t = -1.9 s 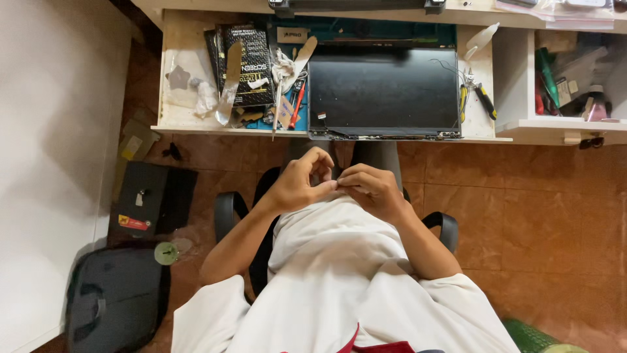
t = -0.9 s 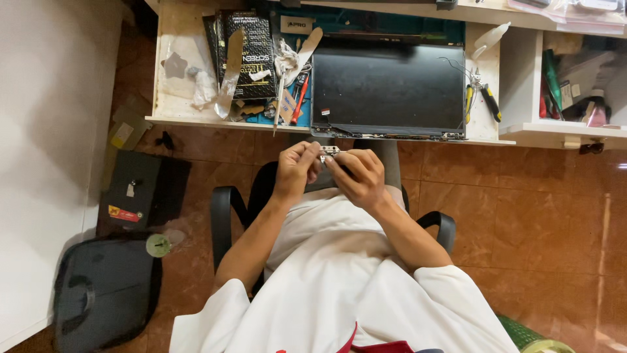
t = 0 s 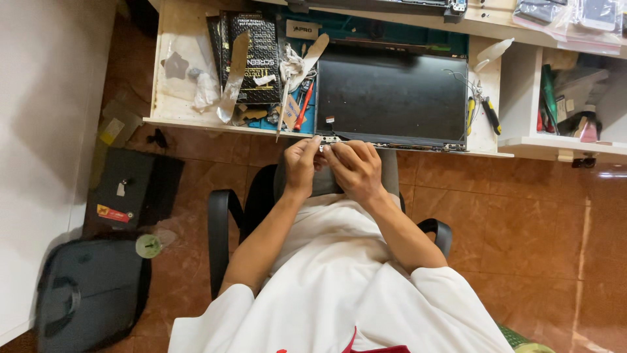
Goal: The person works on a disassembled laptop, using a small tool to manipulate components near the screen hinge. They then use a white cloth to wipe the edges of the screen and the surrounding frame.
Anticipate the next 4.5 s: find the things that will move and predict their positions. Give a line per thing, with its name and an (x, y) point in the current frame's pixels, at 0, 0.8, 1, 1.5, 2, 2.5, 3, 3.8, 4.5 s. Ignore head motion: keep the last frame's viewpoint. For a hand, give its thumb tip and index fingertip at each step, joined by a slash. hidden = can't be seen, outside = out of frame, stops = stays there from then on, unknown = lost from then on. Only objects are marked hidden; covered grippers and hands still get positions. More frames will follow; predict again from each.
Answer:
left hand: (318, 138)/(324, 147) (320, 137)/(325, 151) (319, 137)/(323, 150) (318, 136)/(321, 149) (327, 147)/(316, 145) (325, 150)/(318, 143) (324, 149)/(317, 143) (324, 146)/(318, 141) (320, 134)/(324, 149)
right hand: (331, 155)/(326, 152) (328, 155)/(324, 149) (338, 153)/(340, 142) (337, 143)/(336, 142) (340, 142)/(338, 137) (340, 142)/(338, 141) (337, 142)/(335, 141) (335, 141)/(336, 139) (336, 147)/(335, 137)

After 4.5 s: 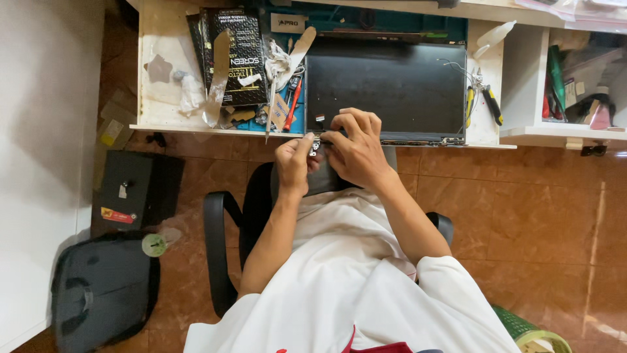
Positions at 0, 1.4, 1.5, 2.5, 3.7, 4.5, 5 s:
right hand: (327, 149)/(325, 139) (342, 145)/(340, 142) (341, 143)/(340, 141) (343, 144)/(345, 143) (326, 140)/(330, 140) (362, 125)/(361, 121) (316, 152)/(322, 138)

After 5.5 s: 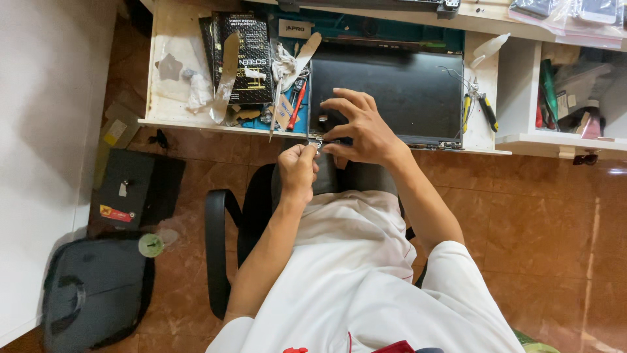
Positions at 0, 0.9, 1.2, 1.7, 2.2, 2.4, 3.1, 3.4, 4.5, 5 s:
silver metal laptop hinge: (315, 142) (316, 142) (315, 142) (317, 142) (318, 142) (304, 138) (287, 142) stops
left hand: (316, 147)/(318, 156) (316, 148)/(319, 157) (316, 148)/(319, 156) (315, 147)/(319, 155) (314, 147)/(319, 155) (297, 145)/(303, 155) (277, 151)/(284, 162) (278, 152)/(286, 163) (284, 152)/(291, 163) (284, 153)/(291, 163)
right hand: (321, 149)/(327, 140) (325, 155)/(329, 138) (323, 156)/(330, 139) (342, 153)/(343, 132) (349, 150)/(350, 130) (358, 135)/(358, 124) (325, 148)/(325, 140) (324, 148)/(325, 140) (324, 151)/(326, 139) (328, 155)/(330, 143)

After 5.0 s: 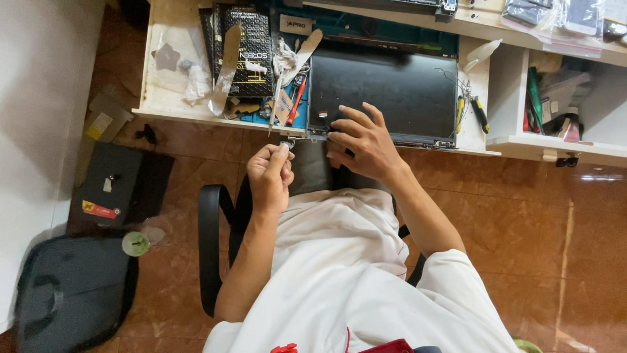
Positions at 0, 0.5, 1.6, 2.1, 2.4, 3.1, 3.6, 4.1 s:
silver metal laptop hinge: (291, 137) (301, 142) (318, 136) stops
left hand: (285, 146)/(292, 157) (297, 150)/(301, 160) (316, 141)/(321, 150) (314, 141)/(319, 153) (315, 142)/(318, 152) (309, 134)/(312, 147) (312, 132)/(314, 141) (312, 133)/(314, 141)
right hand: (328, 150)/(331, 138) (336, 146)/(341, 132) (339, 138)/(337, 136) (330, 142)/(329, 136) stops

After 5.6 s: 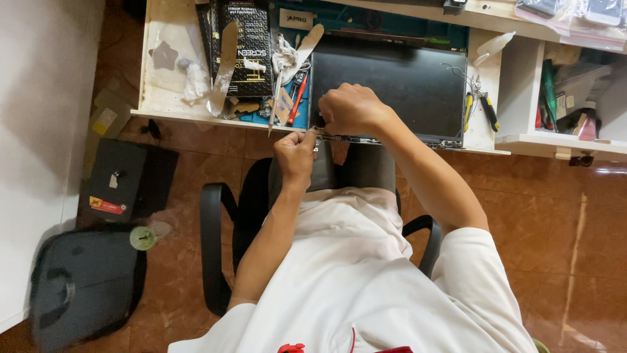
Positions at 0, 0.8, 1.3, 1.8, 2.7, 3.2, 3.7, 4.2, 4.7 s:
right hand: (330, 127)/(332, 124) (332, 127)/(327, 123) (332, 128)/(327, 123) (333, 129)/(329, 126) (343, 145)/(343, 144) (339, 141)/(338, 137) (332, 140)/(330, 141) stops

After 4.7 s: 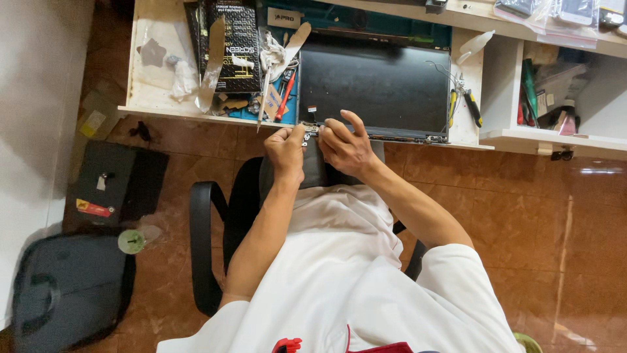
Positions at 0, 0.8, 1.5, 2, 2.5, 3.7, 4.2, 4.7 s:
silver metal laptop hinge: (309, 133) (308, 132) (308, 133) (307, 133) (308, 133) (305, 133) (384, 115) (393, 154)
left hand: (301, 128)/(303, 136) (301, 128)/(303, 137) (301, 128)/(302, 137) (301, 129)/(303, 138) (301, 128)/(303, 137) (284, 124)/(297, 139) (305, 138)/(311, 138) (309, 133)/(312, 138)
right hand: (321, 133)/(320, 134) (321, 131)/(319, 131) (314, 132)/(321, 131) (316, 134)/(318, 129) (313, 141)/(322, 124) (321, 130)/(326, 131) (395, 125)/(393, 125) (400, 163)/(399, 164)

